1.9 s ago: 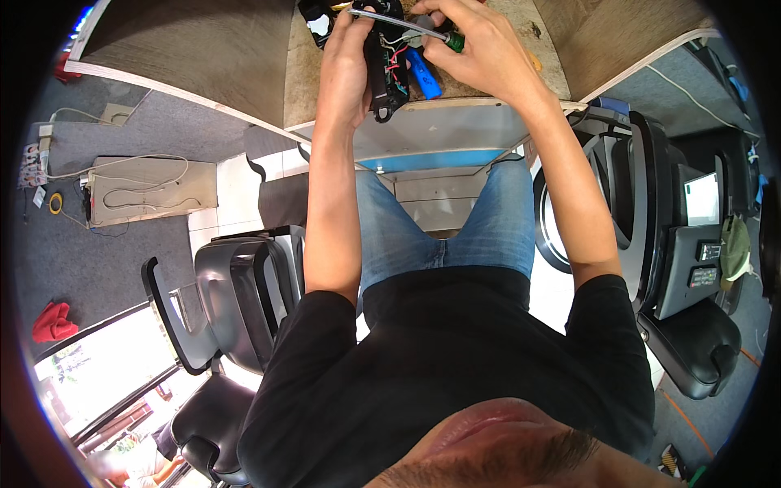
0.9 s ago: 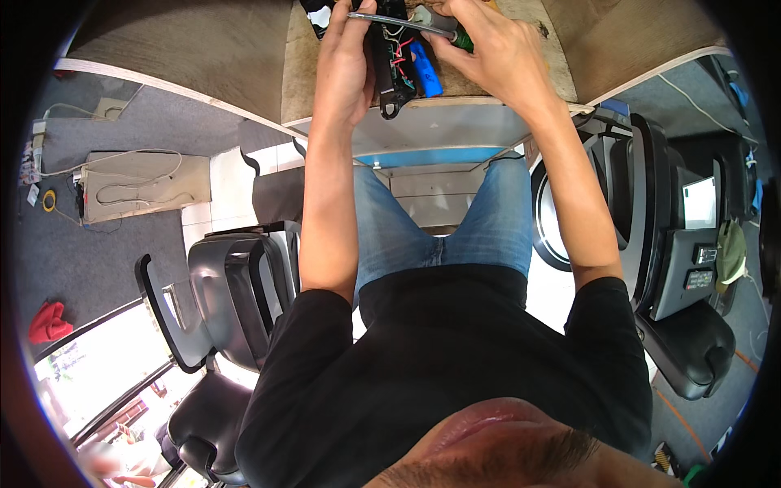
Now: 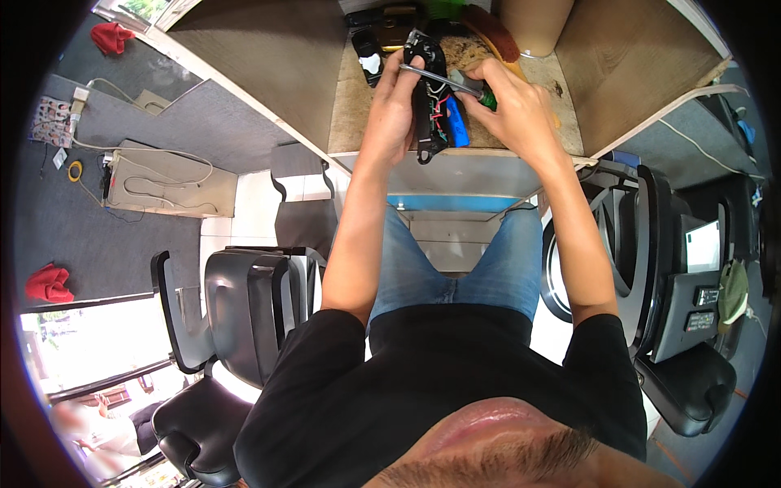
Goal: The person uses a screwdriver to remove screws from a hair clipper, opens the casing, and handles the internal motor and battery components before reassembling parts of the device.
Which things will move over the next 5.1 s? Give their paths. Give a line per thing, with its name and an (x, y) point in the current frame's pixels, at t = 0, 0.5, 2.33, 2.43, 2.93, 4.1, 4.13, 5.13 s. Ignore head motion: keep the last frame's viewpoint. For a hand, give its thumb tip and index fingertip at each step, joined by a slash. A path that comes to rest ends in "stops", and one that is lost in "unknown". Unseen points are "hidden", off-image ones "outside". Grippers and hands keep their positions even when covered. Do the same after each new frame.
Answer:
black hair clipper body: (430, 98) (429, 97) (423, 99) (422, 99) (433, 102) (427, 113) stops
green-handled screwdriver: (471, 90) (470, 91) (475, 89) (474, 87) (487, 88) (485, 106) (488, 101) (542, 89)
small grey motor: (467, 84) (466, 84) (472, 81) (470, 81) (480, 81) (470, 107) stops
left hand: (413, 60)/(421, 53) (417, 61)/(424, 53) (404, 54)/(404, 45) (404, 52)/(411, 46) (434, 59)/(425, 47) (433, 59)/(430, 45) (434, 60)/(431, 46) (439, 61)/(438, 45)
right hand: (463, 97)/(477, 81) (462, 97)/(477, 81) (468, 94)/(467, 68) (469, 96)/(467, 70) (483, 96)/(488, 68) (471, 118)/(484, 95) (471, 117)/(485, 94) (477, 123)/(479, 88)

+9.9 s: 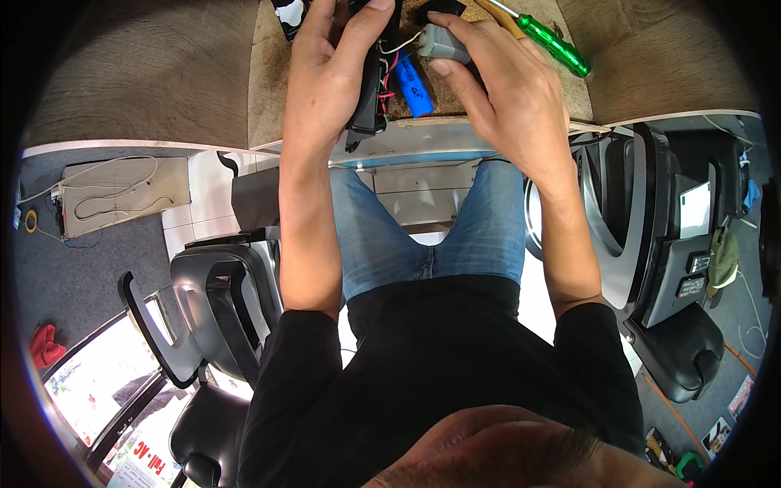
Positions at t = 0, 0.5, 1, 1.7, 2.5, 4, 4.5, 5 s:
left hand: outside outside outside outside/(386, 5) unknown
right hand: (437, 68)/(441, 28) (441, 62)/(448, 31) (439, 63)/(446, 29) (436, 64)/(444, 29) (438, 60)/(444, 33) (437, 69)/(447, 30) (445, 69)/(448, 33) (455, 68)/(450, 34)

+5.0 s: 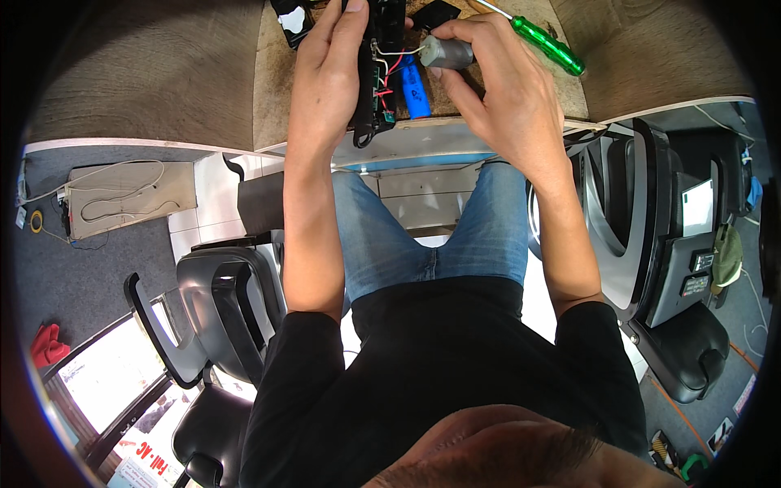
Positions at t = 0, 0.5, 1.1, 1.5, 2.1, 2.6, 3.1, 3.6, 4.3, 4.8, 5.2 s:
left hand: (353, 4)/(390, 8) (354, 4)/(383, 4) (356, 3)/(390, 5) (350, 1)/outside (352, 1)/outside (353, 3)/(394, 4) outside outside (353, 3)/(386, 0) stops
right hand: (450, 71)/(444, 38) (446, 69)/(442, 34) (444, 71)/(429, 41) (443, 71)/(430, 39) (442, 73)/(429, 43) (438, 74)/(446, 38) (440, 71)/(443, 35) stops

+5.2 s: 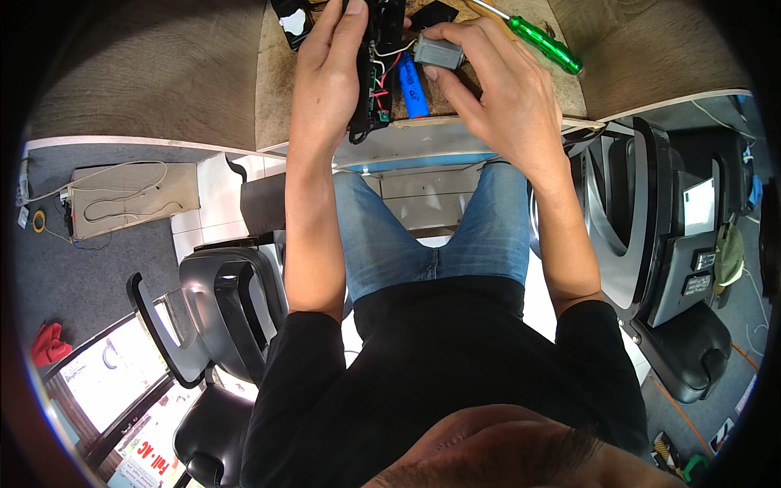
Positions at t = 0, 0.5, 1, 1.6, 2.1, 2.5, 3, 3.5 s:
left hand: (352, 5)/(387, 3) (352, 6)/(387, 2) (353, 6)/(386, 2) (354, 6)/(387, 4) (353, 7)/(388, 5) (350, 4)/(391, 6) (341, 2)/(390, 7) outside/(393, 9)

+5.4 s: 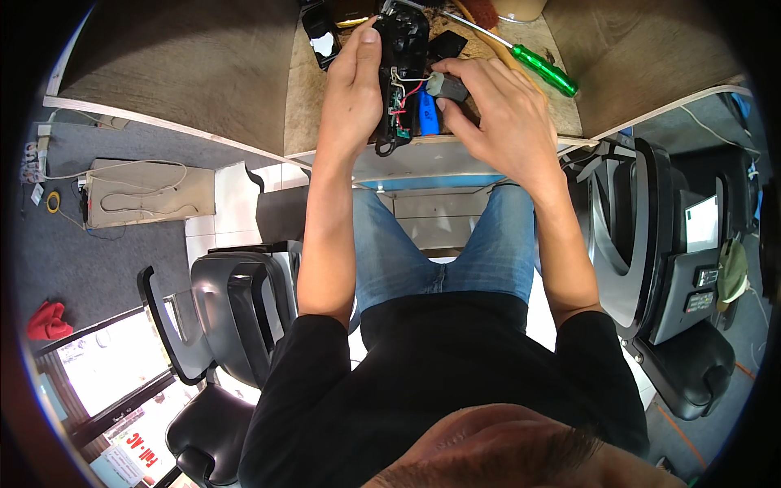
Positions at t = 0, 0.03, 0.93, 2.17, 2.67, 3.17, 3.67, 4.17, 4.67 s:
black hair clipper body: (399, 76) (400, 76) (398, 76) (399, 75) (399, 74) (400, 75) (376, 61) (373, 53) (377, 61)
small grey motor: (447, 87) (446, 87) (446, 86) (447, 87) (446, 86) (445, 88) (434, 74) (429, 69) (428, 70)
blue cylindrical battery: (428, 111) (428, 111) (428, 111) (428, 111) (428, 111) (426, 112) (416, 90) stops
left hand: (365, 33)/(395, 30) (365, 33)/(395, 31) (364, 35)/(393, 35) (363, 36)/(392, 38) (364, 35)/(393, 37) (366, 33)/(389, 29) (357, 13)/(377, 18) (364, 6)/(389, 32) (371, 15)/(390, 36)
right hand: (449, 103)/(446, 72) (449, 103)/(446, 71) (448, 105)/(448, 71) (447, 105)/(447, 72) (446, 105)/(446, 71) (434, 117)/(438, 70) (436, 103)/(434, 61) (433, 101)/(439, 63) (443, 93)/(444, 63)

